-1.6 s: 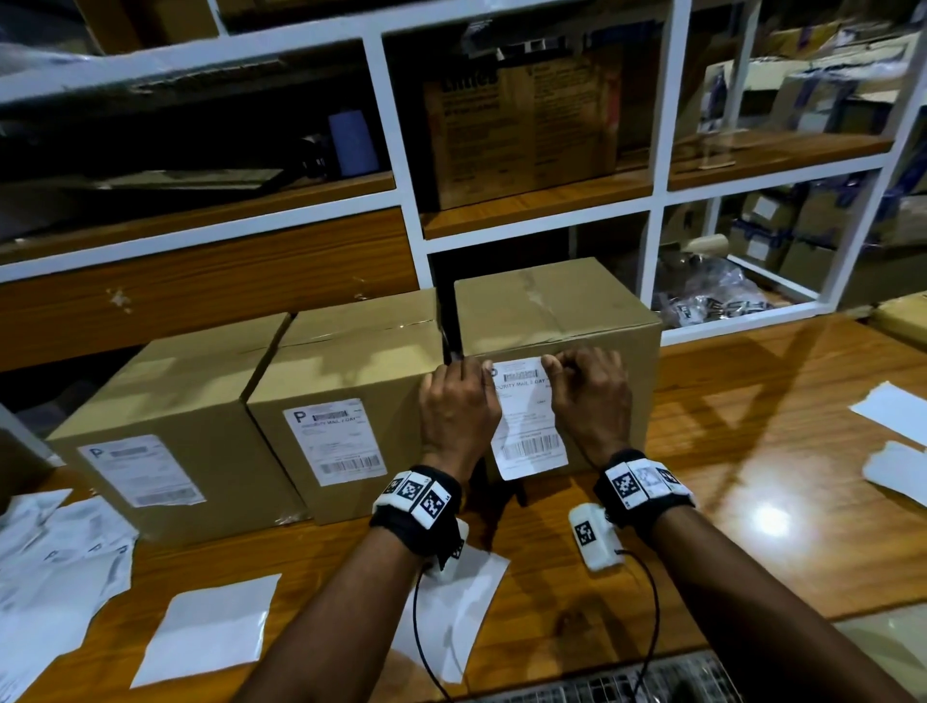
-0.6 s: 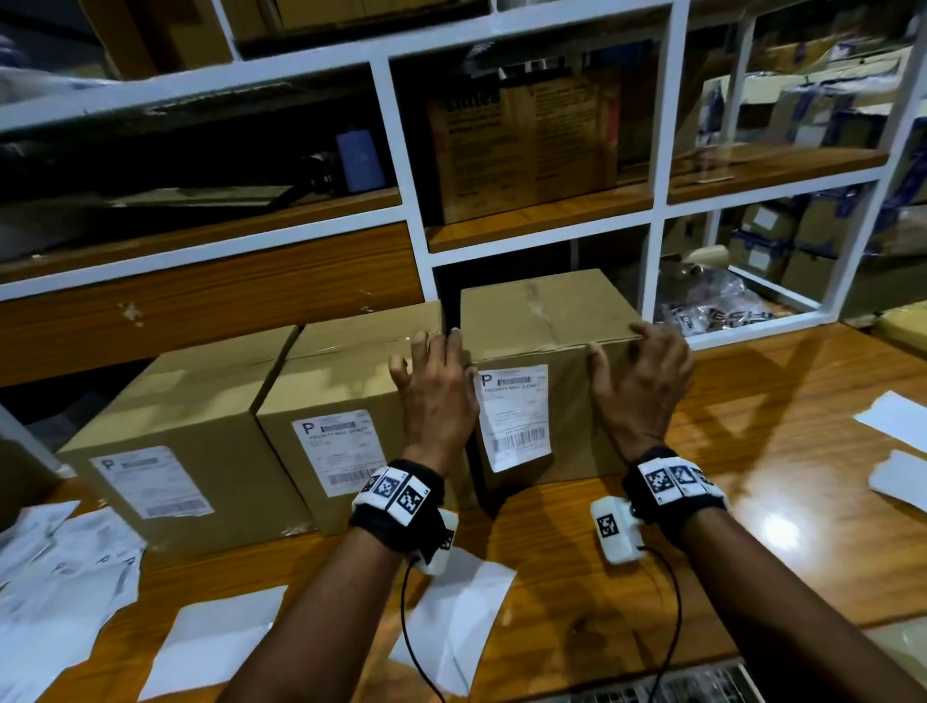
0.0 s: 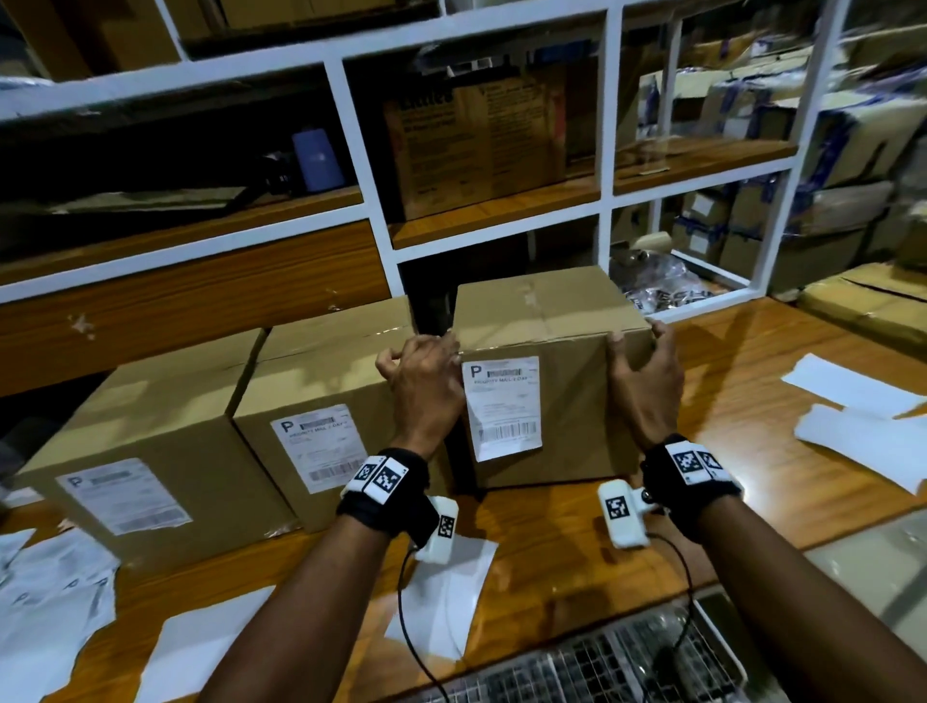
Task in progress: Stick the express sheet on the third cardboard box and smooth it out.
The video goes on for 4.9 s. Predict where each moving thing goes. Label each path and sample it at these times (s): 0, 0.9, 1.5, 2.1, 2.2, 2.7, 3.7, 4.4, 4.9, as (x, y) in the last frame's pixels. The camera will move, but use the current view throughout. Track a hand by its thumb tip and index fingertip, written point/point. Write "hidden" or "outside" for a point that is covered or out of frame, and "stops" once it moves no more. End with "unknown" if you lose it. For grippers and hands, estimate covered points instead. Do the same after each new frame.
brown cardboard box: (547, 370) (573, 400) stops
white shipping label: (504, 407) (515, 454) (511, 446) stops
left hand: (455, 363)/(455, 337) (460, 413)/(477, 375) (524, 401)/(478, 394) (473, 392)/(477, 381) (465, 394)/(477, 379) (452, 402)/(474, 378) (441, 408)/(469, 370) (442, 397)/(473, 371) (441, 399)/(473, 371)
right hand: (612, 333)/(645, 319) (528, 407)/(573, 374) (569, 386)/(576, 368) (566, 385)/(575, 365) (572, 388)/(577, 358) (551, 451)/(522, 403) (522, 448)/(495, 400) (524, 530)/(489, 497) (583, 549)/(546, 510)

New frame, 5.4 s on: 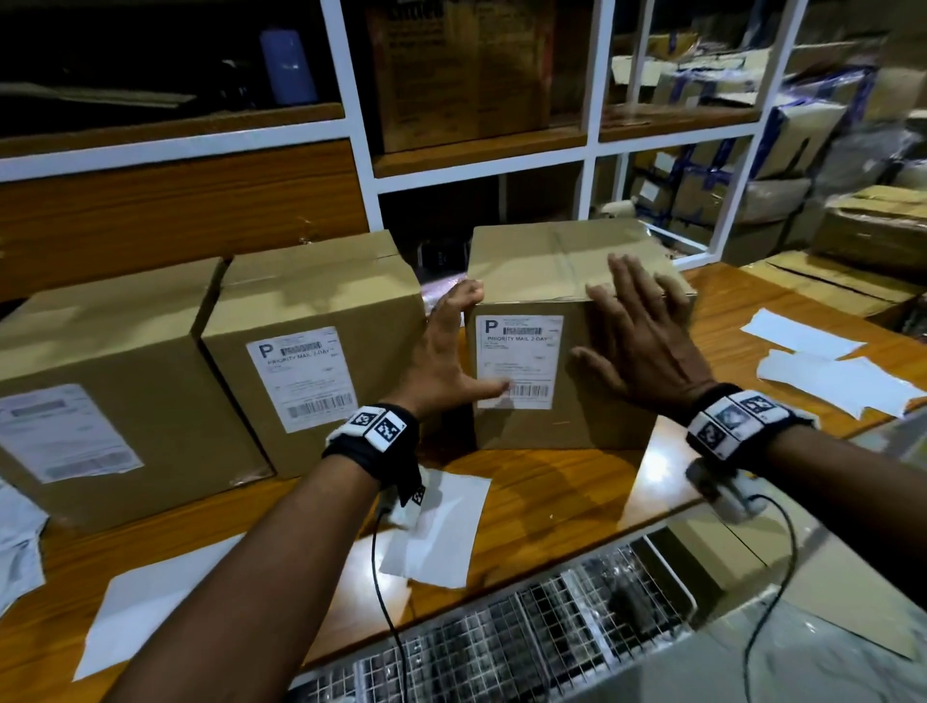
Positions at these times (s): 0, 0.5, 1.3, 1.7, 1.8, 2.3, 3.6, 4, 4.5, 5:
brown cardboard box: (577, 326) (576, 324) (563, 317) (559, 315) (559, 315) (559, 315) (557, 314) (553, 313) (547, 310) (539, 308)
white shipping label: (517, 362) (518, 361) (522, 354) (520, 354) (520, 354) (520, 354) (521, 352) (519, 351) (511, 348) (508, 345)
left hand: (504, 380)/(478, 294) (496, 410)/(479, 285) (524, 397)/(488, 294) (497, 404)/(486, 292) (504, 390)/(470, 289) (512, 321)/(484, 305) (497, 353)/(477, 300) (505, 391)/(482, 290) (481, 398)/(477, 387) (472, 395)/(465, 410)
right hand: (580, 345)/(594, 284) (556, 354)/(604, 283) (548, 390)/(623, 316) (539, 392)/(642, 303) (538, 361)/(656, 296) (557, 301)/(673, 287) (548, 357)/(680, 315) (546, 404)/(666, 329) (540, 393)/(664, 331) (533, 380)/(648, 322)

